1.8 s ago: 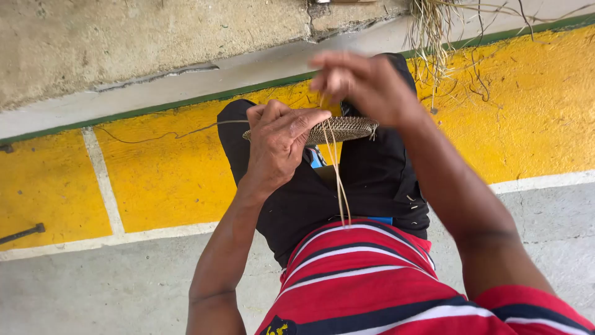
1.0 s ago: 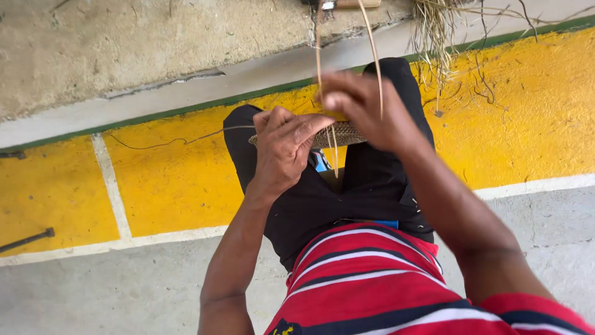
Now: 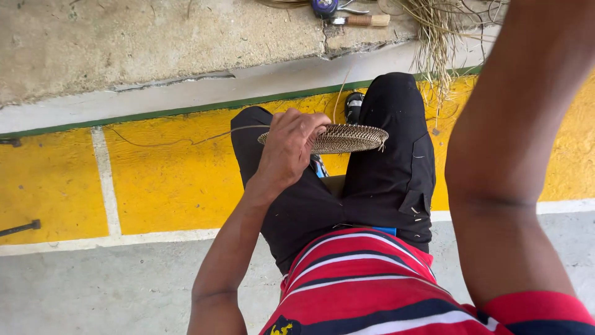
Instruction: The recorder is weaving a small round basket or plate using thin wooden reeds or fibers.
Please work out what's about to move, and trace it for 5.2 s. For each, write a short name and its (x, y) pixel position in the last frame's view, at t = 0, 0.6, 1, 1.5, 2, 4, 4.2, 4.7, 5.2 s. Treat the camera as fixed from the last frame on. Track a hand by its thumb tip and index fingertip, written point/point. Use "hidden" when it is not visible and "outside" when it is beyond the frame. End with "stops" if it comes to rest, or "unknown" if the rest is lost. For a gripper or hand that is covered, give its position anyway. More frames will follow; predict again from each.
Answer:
round woven basket base: (323, 139) (316, 135) (315, 137) (313, 139) (315, 150) (320, 142) (324, 142) (320, 140) (316, 135)
long pale weaving reed: (340, 91) (351, 151) (304, 75) (304, 74) (330, 131) (313, 84) (353, 99) (331, 90) (303, 78)
left hand: (324, 129)/(325, 118) (321, 120)/(323, 111) (317, 128)/(317, 118) (318, 130)/(318, 118) (318, 152)/(324, 143) (320, 145)/(333, 134) (324, 144)/(336, 133) (314, 134)/(317, 122) (319, 134)/(319, 120)
right hand: outside/(487, 5) (405, 181)/(389, 178) (346, 139)/(348, 134) (344, 134)/(349, 131) (338, 125)/(336, 112) (328, 119)/(319, 105) (315, 64)/(321, 71) unknown

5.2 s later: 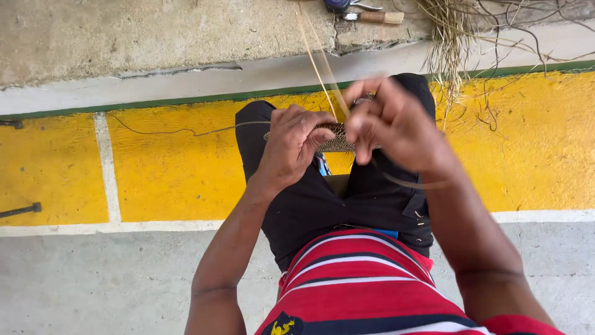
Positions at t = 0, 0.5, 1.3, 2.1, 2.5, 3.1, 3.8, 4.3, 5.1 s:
round woven basket base: (328, 137) (330, 138) (328, 141) (327, 152) (330, 155) (330, 151) (330, 154) (324, 149) (322, 146)
long pale weaving reed: (321, 79) (324, 91) (335, 69) (386, 208) (401, 245) (391, 200) (378, 175) (304, 93) (321, 111)
left hand: (332, 136)/(332, 122) (328, 128)/(335, 123) (327, 134)/(338, 112) (331, 158)/(353, 140) (332, 166)/(350, 148) (326, 161)/(345, 143) (335, 159)/(351, 145) (328, 150)/(340, 137) (337, 138)/(339, 122)
right hand: (356, 115)/(350, 104) (373, 160)/(373, 153) (355, 139)/(360, 134) (354, 140)/(348, 134) (355, 158)/(345, 153) (335, 137)/(333, 136) (339, 125)/(337, 128) (267, 2)/(276, 16) (349, 169)/(341, 165)

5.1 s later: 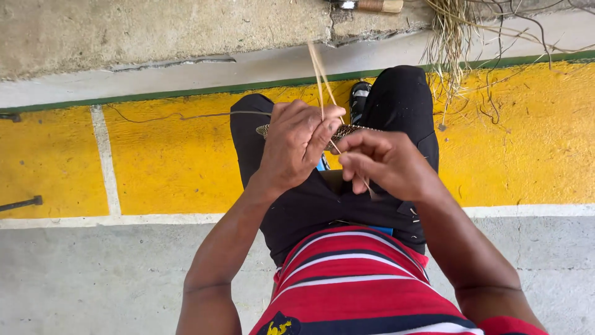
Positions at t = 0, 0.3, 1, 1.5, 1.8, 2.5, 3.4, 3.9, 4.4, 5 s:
round woven basket base: (322, 134) (322, 135) (322, 135) (321, 146) (318, 142) (328, 143) (323, 137) (325, 140) (323, 136) (322, 134)
long pale weaving reed: (322, 98) (313, 85) (328, 70) (332, 102) (357, 211) (344, 157) (345, 138) (352, 106) (362, 64) (326, 86)
left hand: (338, 126)/(340, 109) (328, 120)/(335, 109) (329, 125)/(329, 113) (327, 147)/(336, 136) (330, 144)/(339, 130) (328, 144)/(349, 135) (332, 132)/(346, 120) (330, 134)/(345, 122) (333, 123)/(335, 113) (334, 116)/(335, 113)
right hand: (350, 158)/(342, 154) (385, 170)/(377, 167) (359, 135)/(364, 134) (354, 119)/(352, 108) (352, 127)/(350, 125) (362, 21)/(356, 22) (347, 76)/(336, 62) unknown

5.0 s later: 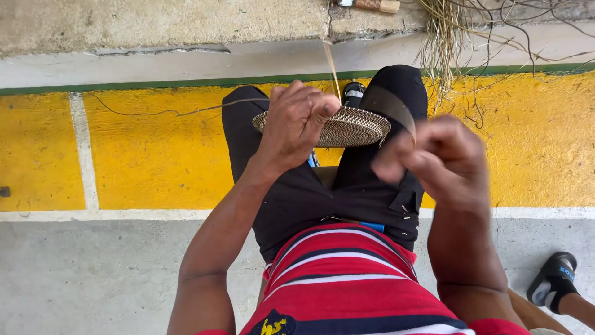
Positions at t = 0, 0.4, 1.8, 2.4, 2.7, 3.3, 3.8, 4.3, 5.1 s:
round woven basket base: (322, 126) (319, 127) (324, 130) (324, 127) (324, 126) (334, 126) (332, 130) (327, 123) (324, 127)
long pale weaving reed: (333, 74) (347, 55) (336, 138) (340, 84) (340, 81) (346, 76) (380, 75) (347, 82) (403, 146)
left hand: (335, 108)/(336, 105) (327, 114)/(340, 94) (328, 128)/(343, 115) (328, 119)/(336, 107) (327, 122)/(338, 107) (329, 130)/(347, 116) (330, 128)/(346, 119) (331, 110)/(335, 98) (332, 102)/(331, 103)
right hand: (408, 151)/(401, 148) (354, 126)/(360, 123) (360, 63)/(353, 53) (338, 71)/(354, 79) (342, 104)/(368, 119) outside/(360, 4) (353, 13)/(345, 22) outside (437, 165)/(418, 163)

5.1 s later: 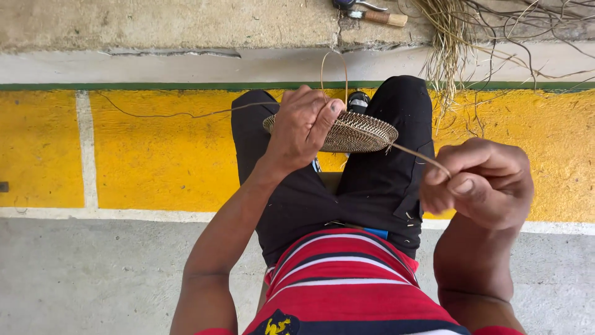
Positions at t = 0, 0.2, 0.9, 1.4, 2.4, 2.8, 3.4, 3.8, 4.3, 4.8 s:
round woven basket base: (330, 131) (330, 131) (330, 133) (330, 144) (327, 157) (327, 156) (325, 154) (324, 155) (322, 151) (329, 150)
long pale weaving reed: (409, 152) (437, 73) (416, 105) (353, 221) (341, 122) (338, 124) (336, 126) (338, 127) (338, 126) (336, 117)
left hand: (339, 107)/(337, 109) (340, 112)/(343, 108) (334, 120)/(349, 103) (328, 155)/(349, 141) (324, 190)/(302, 180) (321, 180)/(307, 170) (324, 179)/(295, 179) (328, 174)/(297, 173) (323, 165)/(302, 161) (328, 155)/(326, 145)
right hand: (441, 170)/(423, 168) (377, 147)/(378, 140) (347, 126)/(352, 123) (346, 126)/(342, 122) (353, 175)/(360, 166) (354, 176)/(363, 164) (353, 175)/(350, 168) (353, 171)/(351, 166) (360, 173)/(342, 163) (363, 158)/(370, 138)

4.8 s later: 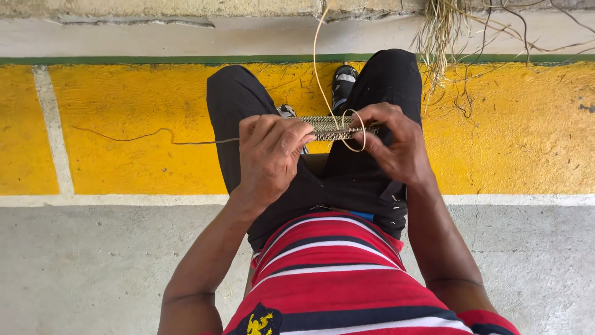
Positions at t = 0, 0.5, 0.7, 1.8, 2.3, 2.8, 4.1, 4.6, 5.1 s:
round woven basket base: (315, 129) (311, 108) (312, 108) (314, 104) (315, 108) (314, 104) (310, 110) (310, 105) (317, 101)
long pale weaving reed: (322, 91) (319, 55) (327, 58) (349, 47) (337, 60) (346, 60) (366, 30) (428, 131) (412, 155)
left hand: (314, 136)/(311, 125) (330, 92)/(330, 84) (329, 93)/(328, 90) (327, 92)/(344, 81) (327, 89)/(344, 83) (327, 81)/(339, 71) (322, 88)/(339, 70) (327, 81)/(342, 68) (337, 91)/(338, 73)
right hand: (353, 136)/(360, 114) (345, 78)/(346, 61) (349, 63)/(348, 57) (364, 26)/(356, 8) outside outside (335, 94)/(340, 89) (345, 116)/(358, 102) (350, 211)/(352, 206)

